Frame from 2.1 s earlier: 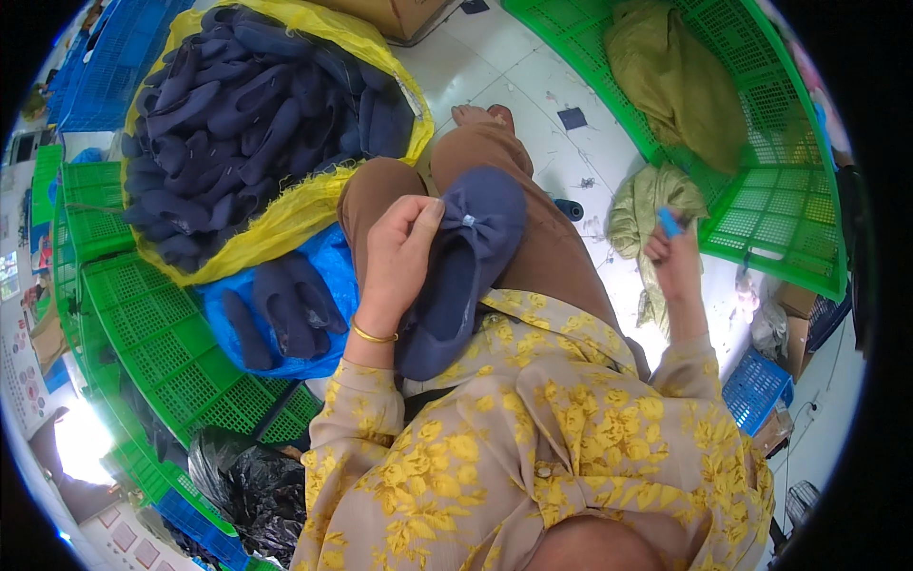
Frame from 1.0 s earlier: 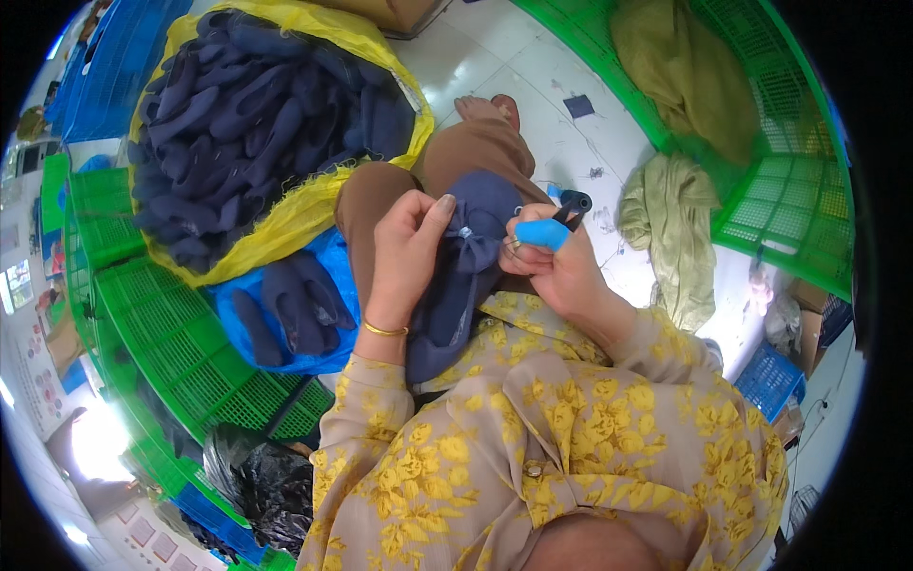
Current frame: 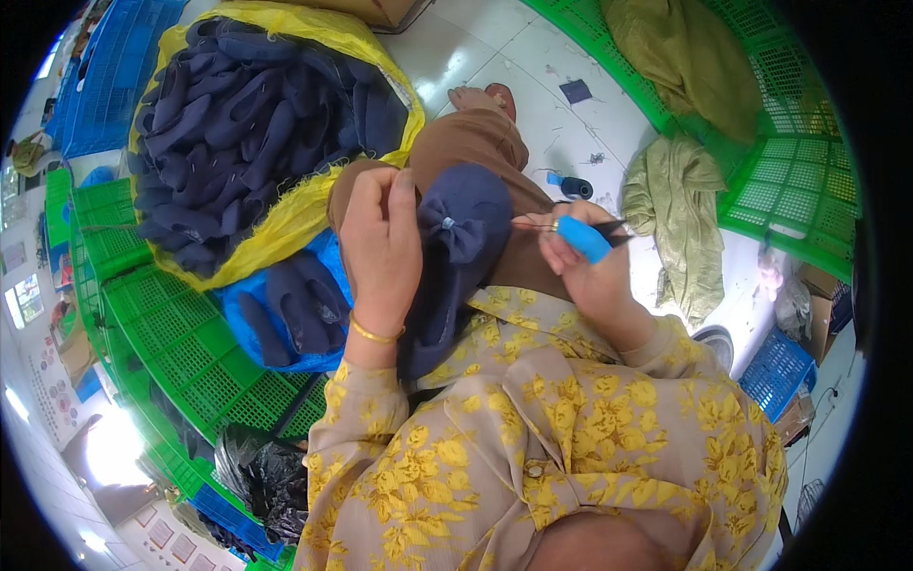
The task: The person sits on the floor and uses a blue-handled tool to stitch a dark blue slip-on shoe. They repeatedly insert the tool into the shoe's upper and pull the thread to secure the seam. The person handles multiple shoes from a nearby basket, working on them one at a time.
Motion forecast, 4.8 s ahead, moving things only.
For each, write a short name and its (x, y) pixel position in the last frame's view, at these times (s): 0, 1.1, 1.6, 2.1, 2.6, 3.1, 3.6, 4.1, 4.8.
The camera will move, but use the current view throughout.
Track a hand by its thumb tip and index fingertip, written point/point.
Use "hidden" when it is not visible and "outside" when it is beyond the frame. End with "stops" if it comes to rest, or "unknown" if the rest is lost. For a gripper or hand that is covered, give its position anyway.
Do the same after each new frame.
black thread snips: (608, 234) (543, 212) (539, 212) (535, 213) (534, 217) (542, 222) (535, 224) (536, 214) (530, 170)
sewing needle with thread: (525, 226) (474, 232) (468, 231) (465, 230) (465, 228) (471, 235) (469, 234) (470, 229) (450, 219)
left hand: (410, 177)/(410, 183) (435, 220)/(437, 214) (437, 218)/(438, 214) (435, 212)/(433, 206) (446, 217)/(444, 211) (441, 217)/(437, 212) (441, 222)/(441, 209) (443, 220)/(446, 210) (451, 219)/(458, 213)
right hand: (561, 219)/(578, 252) (507, 257)/(487, 246) (484, 244)/(486, 248) (484, 247)/(480, 249) (485, 246)/(471, 242) (503, 254)/(488, 234) (496, 255)/(485, 238) (484, 242)/(485, 234) (470, 235)/(460, 215)

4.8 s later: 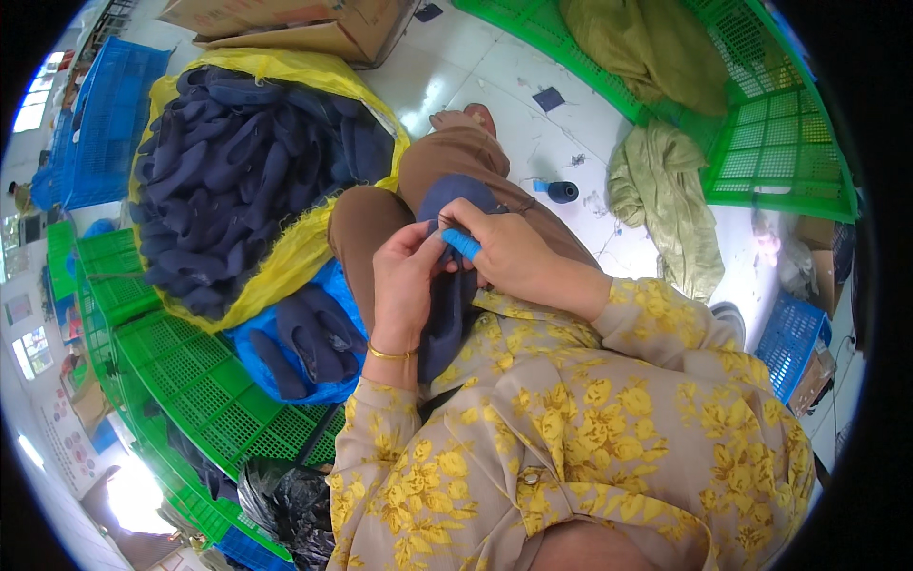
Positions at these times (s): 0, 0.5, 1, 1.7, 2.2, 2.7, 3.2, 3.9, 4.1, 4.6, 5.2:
navy slip-on shoe with bow: (451, 280) (457, 268) (464, 262) (455, 275) (450, 284) (459, 274) (464, 263) (463, 267) (460, 278) (459, 279) (466, 274)
black thread snips: (503, 172) (482, 124) hidden hidden (500, 186) (606, 160) (585, 167) (539, 184) (519, 191) stops
sewing needle with thread: (439, 231) (441, 155) hidden hidden (456, 242) hidden hidden hidden hidden (471, 253) (471, 248)
left hand: (441, 231)/(447, 226) (445, 225)/(445, 225) (445, 218)/(443, 220) (450, 249)/(451, 246) (440, 243)/(446, 241) (425, 252)/(432, 249) (454, 228)/(429, 246) (466, 252)/(462, 255) (460, 265)/(460, 262) (458, 257)/(463, 257) (465, 258)/(467, 256)
right hand: (460, 243)/(449, 226) (448, 165)/(440, 148) unknown

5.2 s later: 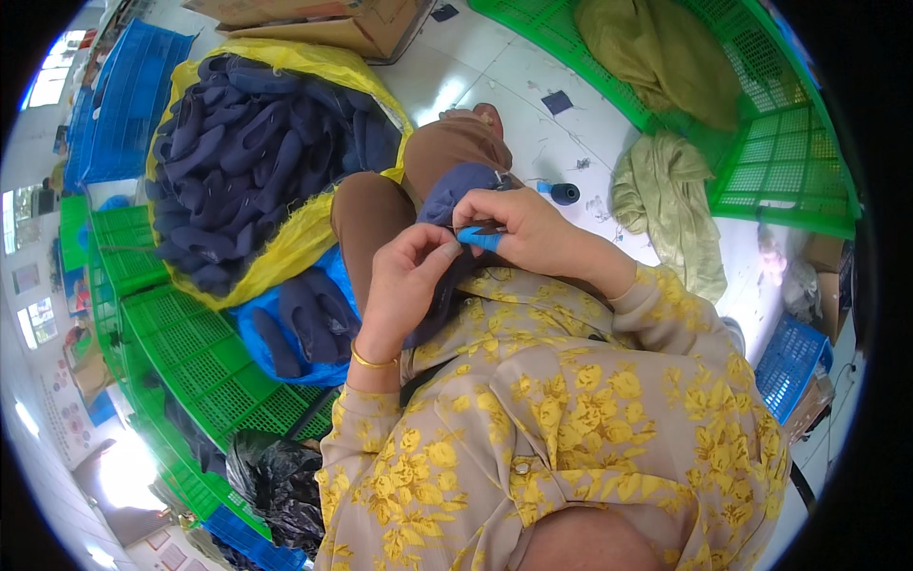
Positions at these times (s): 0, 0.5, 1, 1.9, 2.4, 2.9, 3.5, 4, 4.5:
navy slip-on shoe with bow: (452, 260) (458, 249) (457, 248) (452, 248) (451, 252) (452, 252) (441, 254) (422, 239) (370, 244)
black thread snips: (504, 186) (540, 121) (633, 151) (546, 181) (493, 200) (491, 199) (512, 171) (526, 192) (508, 170)
left hand: (452, 245)/(454, 243) (452, 232)/(453, 234) (448, 235)/(441, 232) (436, 219)/(435, 216) (441, 219)/(444, 222) (437, 219)/(436, 221) (450, 309)/(434, 294) (410, 333)/(413, 328) (411, 322)/(406, 311)
right hand: (476, 241)/(461, 229) (512, 128)/(508, 121) (645, 114)/(643, 110) (592, 159)/(584, 137) (497, 241)/(486, 219) (493, 237)/(485, 222) (478, 218)/(460, 191) (506, 198)/(501, 188) (392, 199)/(403, 185)

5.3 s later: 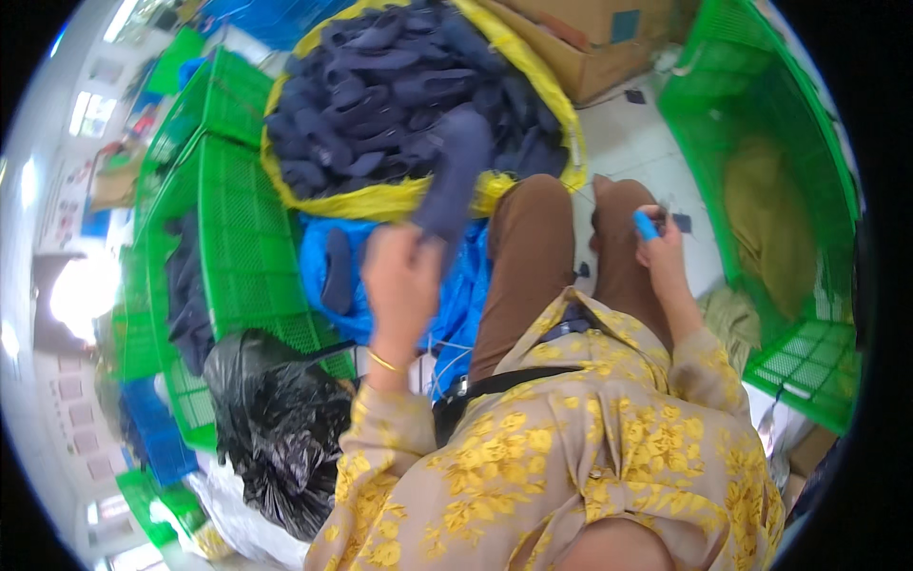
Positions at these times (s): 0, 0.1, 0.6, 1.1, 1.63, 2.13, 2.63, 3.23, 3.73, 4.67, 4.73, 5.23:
navy slip-on shoe with bow: (452, 186) (285, 164) hidden hidden hidden hidden hidden hidden hidden hidden hidden hidden
navy slip-on shoe: (384, 272) (384, 272) (379, 269) (399, 211) (588, 234) stops
small navy fabric bow: hidden hidden hidden hidden (579, 320) (569, 327) (587, 321) (643, 323) (628, 379) (618, 414) (617, 415) (609, 431)
black thread snips: (659, 221) (663, 215) (661, 242) (658, 272) (653, 306) (651, 302) (717, 273) (704, 327) (709, 362) (699, 374) (698, 373) (684, 380)
left hand: (425, 247)/(408, 242) (293, 212)/(272, 215) (384, 275)/(373, 273) (402, 264)/(400, 252) (561, 296)/(564, 288) (560, 339)/(560, 322) (567, 329)/(567, 311) (628, 323)/(629, 297) (607, 370)/(627, 356) (587, 400)/(604, 399) (584, 401)/(603, 401) (591, 419)/(606, 413)
right hand: (636, 217)/(636, 213) (640, 215)/(640, 210) (728, 231)/(726, 227) (785, 291)/(784, 288) (614, 330)/(616, 313) (607, 336)/(607, 316) (692, 276)/(689, 274) (656, 338)/(666, 318) (678, 380)/(672, 366) (666, 428)/(652, 421) (666, 428)/(656, 423) (658, 431)/(633, 427)

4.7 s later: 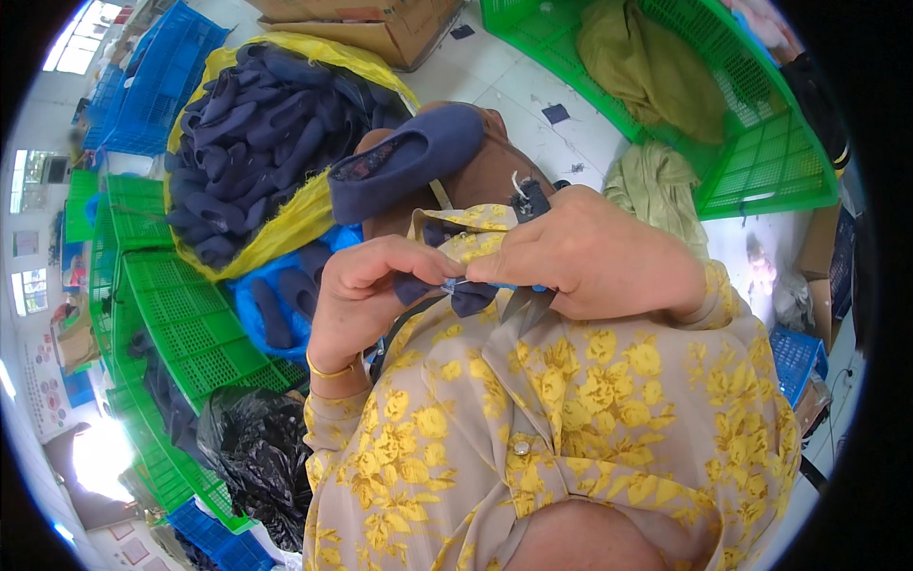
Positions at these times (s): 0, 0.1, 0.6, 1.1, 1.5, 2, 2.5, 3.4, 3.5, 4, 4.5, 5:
small navy fabric bow: (448, 288) (450, 290) (469, 314) (472, 315) (473, 308) (477, 297) (463, 270) (471, 266) (472, 268) (453, 247) (480, 208) (485, 151)
black thread snips: (529, 207) (529, 207) (529, 225) (525, 235) (527, 235) (522, 227) (511, 214) (516, 213) (515, 215) (529, 193) (539, 176) (538, 143)
sewing needle with thread: hidden hidden hidden (477, 306) (480, 296) (479, 285) hidden hidden hidden hidden hidden hidden
left hand: (433, 295)/(433, 283) (432, 298)/(435, 285) (457, 314)/(464, 299) (464, 318)/(471, 302) (467, 314)/(470, 296) (469, 295)/(469, 280) (463, 267)/(465, 255) (469, 265)/(473, 254) (473, 270)/(476, 259) (443, 247)/(453, 246) (466, 209)/(472, 215) (440, 192)/(430, 168)
right hand: (534, 282)/(499, 280) (535, 283)/(509, 280) (541, 292)/(494, 298) (539, 298)/(490, 306) (538, 295)/(497, 296) (515, 289)/(485, 271) (502, 273)/(478, 256) (501, 264)/(475, 250) (497, 261)/(474, 246) (725, 67)/(712, 51) (506, 214)/(496, 194) (503, 157)/(501, 157)

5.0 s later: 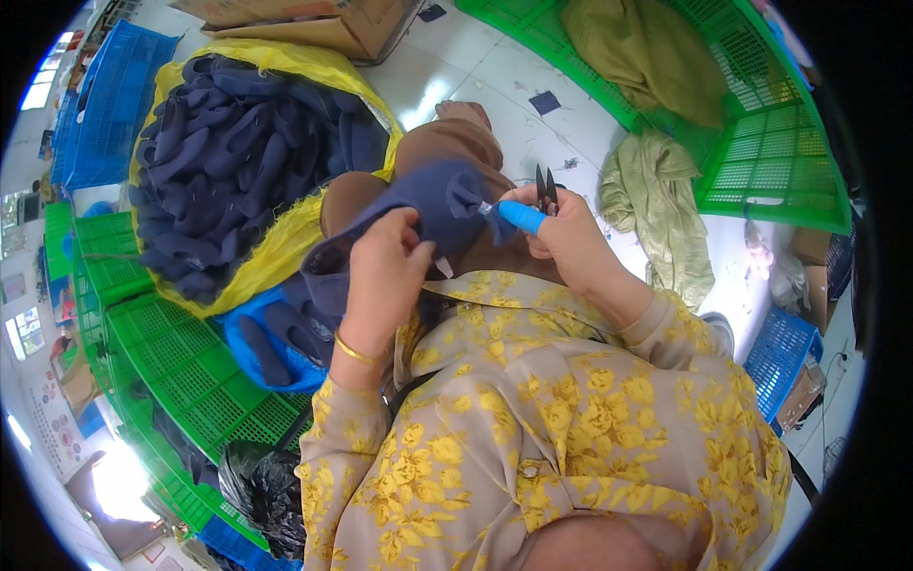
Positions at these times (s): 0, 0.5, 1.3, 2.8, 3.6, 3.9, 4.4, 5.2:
navy slip-on shoe: (392, 228) (421, 262) (420, 264) (432, 264) (430, 265) (431, 268) (430, 270) (432, 282)
small navy fabric bow: (482, 208) (468, 242) (461, 251) (451, 274) (448, 277) (452, 280) (459, 284) (465, 288)
black thread snips: (546, 193) (523, 222) (513, 230) (526, 257) (520, 260) (519, 260) hidden hidden
left hand: (429, 248)/(416, 220) (449, 272)/(451, 261) (460, 253)/(456, 266) (447, 277)/(454, 263) (446, 279)/(452, 259) (448, 284)/(456, 259) (464, 286)/(477, 273) (469, 291)/(480, 292)
right hand: (504, 213)/(501, 211) (487, 240)/(491, 245) (479, 248)/(491, 253) (491, 295)/(475, 278) (491, 295)/(475, 273) (491, 291)/(480, 268) (478, 273)/(469, 256) (738, 72)/(720, 54)

